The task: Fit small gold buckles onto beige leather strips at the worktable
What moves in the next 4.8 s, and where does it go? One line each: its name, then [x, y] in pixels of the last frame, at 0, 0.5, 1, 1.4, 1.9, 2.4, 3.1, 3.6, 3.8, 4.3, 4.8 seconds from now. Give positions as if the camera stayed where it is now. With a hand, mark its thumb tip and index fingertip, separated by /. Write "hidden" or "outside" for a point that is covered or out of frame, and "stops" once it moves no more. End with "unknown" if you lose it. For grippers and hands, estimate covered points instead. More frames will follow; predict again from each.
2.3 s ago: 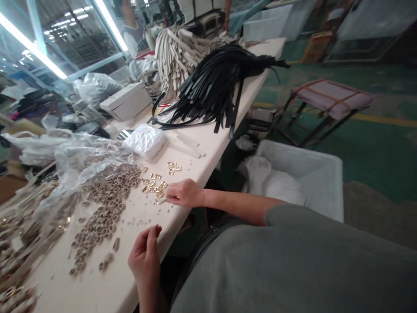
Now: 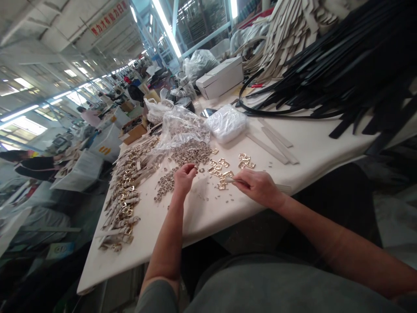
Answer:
beige leather strip: [257, 184] [248, 186] [254, 188] [252, 195] [232, 199] [230, 206] [246, 187] [246, 189] [246, 192] [238, 195] [240, 191]
small beige keeper loop: [195, 169] [208, 181] [225, 187] [227, 195] [224, 200] [226, 205] [241, 180] [240, 183] [240, 185] [235, 192] [234, 185]
left hand: [196, 168]/[197, 167] [209, 180]/[210, 176] [227, 186]/[223, 183] [225, 196]/[226, 192] [226, 206]/[225, 200] [216, 201]/[217, 200] [220, 189]/[220, 184] [221, 189]/[219, 190] [217, 183]/[214, 184] stops
right hand: [234, 181]/[235, 183] [230, 183]/[232, 185] [232, 188]/[236, 192] [229, 198]/[235, 201] [225, 200]/[218, 185] [228, 206]/[233, 211] [235, 175]/[240, 183] [234, 177]/[239, 184] [233, 181]/[239, 188] [230, 191]/[238, 198] [228, 184]/[231, 186]

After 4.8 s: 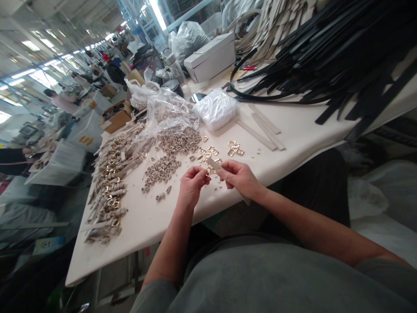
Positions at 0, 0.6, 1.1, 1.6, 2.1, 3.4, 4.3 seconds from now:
left hand: [207, 170]/[203, 174] [217, 176]/[216, 176] [214, 173]/[216, 173] [214, 173]/[207, 167] [209, 170]/[203, 166] [216, 175]/[210, 175] [207, 173]/[206, 176]
right hand: [216, 171]/[220, 174] [216, 169]/[218, 173] [214, 173]/[218, 177] [214, 176]/[218, 180] [215, 176]/[217, 185] [216, 185]/[219, 191] [216, 185]/[219, 191]

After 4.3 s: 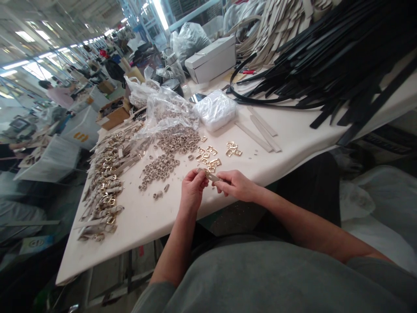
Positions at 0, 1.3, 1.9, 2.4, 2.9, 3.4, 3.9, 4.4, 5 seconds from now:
beige leather strip: [220, 182] [214, 175] [213, 192] [206, 177] [210, 165] [204, 157] [198, 163] [193, 167] [202, 161]
small gold buckle: [210, 176] [214, 175] [212, 188] [205, 174] [212, 174] [212, 177] [209, 180] [206, 183] [212, 174]
small beige keeper loop: hidden hidden hidden hidden [210, 164] [210, 168] [205, 173] [202, 178] [208, 170]
small beige keeper loop: hidden hidden hidden hidden [159, 194] [159, 194] [158, 194] [174, 182] [203, 172]
left hand: [206, 172]/[205, 175] [213, 175]/[209, 174] [213, 191]/[212, 182] [204, 180]/[202, 180] [211, 176]/[211, 176] [199, 187]/[201, 185] [156, 197]/[156, 192] [171, 182]/[170, 178] [202, 171]/[199, 176]
right hand: [215, 183]/[217, 189] [214, 179]/[220, 187] [212, 190]/[223, 198] [210, 173]/[211, 174] [207, 174]/[204, 173] [207, 175]/[207, 174] [204, 177]/[206, 180] [202, 182]/[208, 187] [206, 176]/[212, 181]

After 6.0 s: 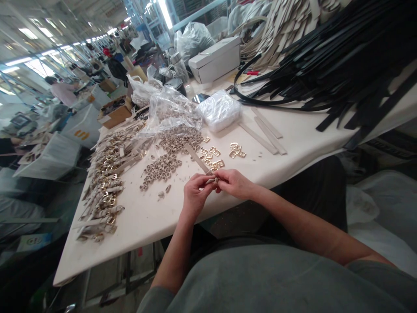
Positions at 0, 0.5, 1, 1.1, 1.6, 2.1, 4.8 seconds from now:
beige leather strip: [202, 166] [200, 171] [197, 181] [198, 182] [196, 182] [197, 182] [133, 156]
small gold buckle: [217, 180] [217, 180] [220, 186] [220, 186] [222, 181] [218, 183] [113, 165]
small beige keeper loop: [211, 176] [211, 177] [210, 184] [208, 184] hidden hidden hidden
left hand: [215, 182]/[215, 177] [209, 181]/[207, 175] [215, 189]/[214, 181] [213, 188]/[212, 179] [206, 178]/[211, 172] [210, 178]/[218, 174] [117, 151]/[117, 153]
right hand: [215, 184]/[212, 186] [211, 184]/[216, 187] [216, 189]/[216, 193] [216, 188]/[217, 191] [217, 181]/[223, 187] [214, 183]/[217, 190] unknown

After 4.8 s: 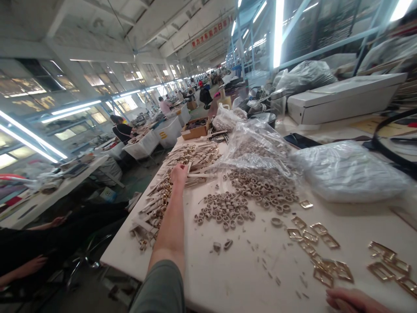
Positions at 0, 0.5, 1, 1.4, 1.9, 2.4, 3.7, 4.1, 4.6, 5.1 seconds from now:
beige leather strip: [197, 176] [195, 181] [201, 182] [197, 186] [207, 189] stops
beige leather strip: [405, 217] [405, 217] [405, 217] [405, 217] [405, 217] outside [371, 287] [349, 269] [329, 310] outside
left hand: [187, 166]/[185, 168] [181, 165]/[183, 161] [198, 175]/[198, 175] [200, 184]/[199, 184] [253, 262]/[265, 258] [298, 304]/[292, 273] outside outside/[330, 309] outside/[310, 276] outside/[313, 282]

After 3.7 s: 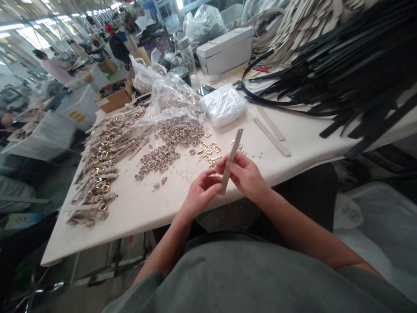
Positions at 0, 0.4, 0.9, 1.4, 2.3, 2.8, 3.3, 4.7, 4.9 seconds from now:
beige leather strip: [231, 161] [228, 159] [219, 181] [218, 185] [229, 184] [231, 195] [235, 199] [219, 181] [219, 178]
left hand: [219, 182]/[218, 172] [211, 183]/[210, 175] [203, 182]/[201, 166] [201, 182]/[202, 168] [193, 185]/[194, 178] [195, 175]/[198, 171] [200, 178]/[201, 172] [202, 185]/[202, 186] [197, 184]/[198, 186]
right hand: [225, 162]/[224, 162] [244, 146]/[249, 130] [214, 187]/[211, 176] [212, 185]/[216, 186] [216, 183]/[220, 191] [212, 186]/[216, 197] [212, 186]/[216, 199] [216, 183]/[213, 175] [217, 181]/[214, 167]

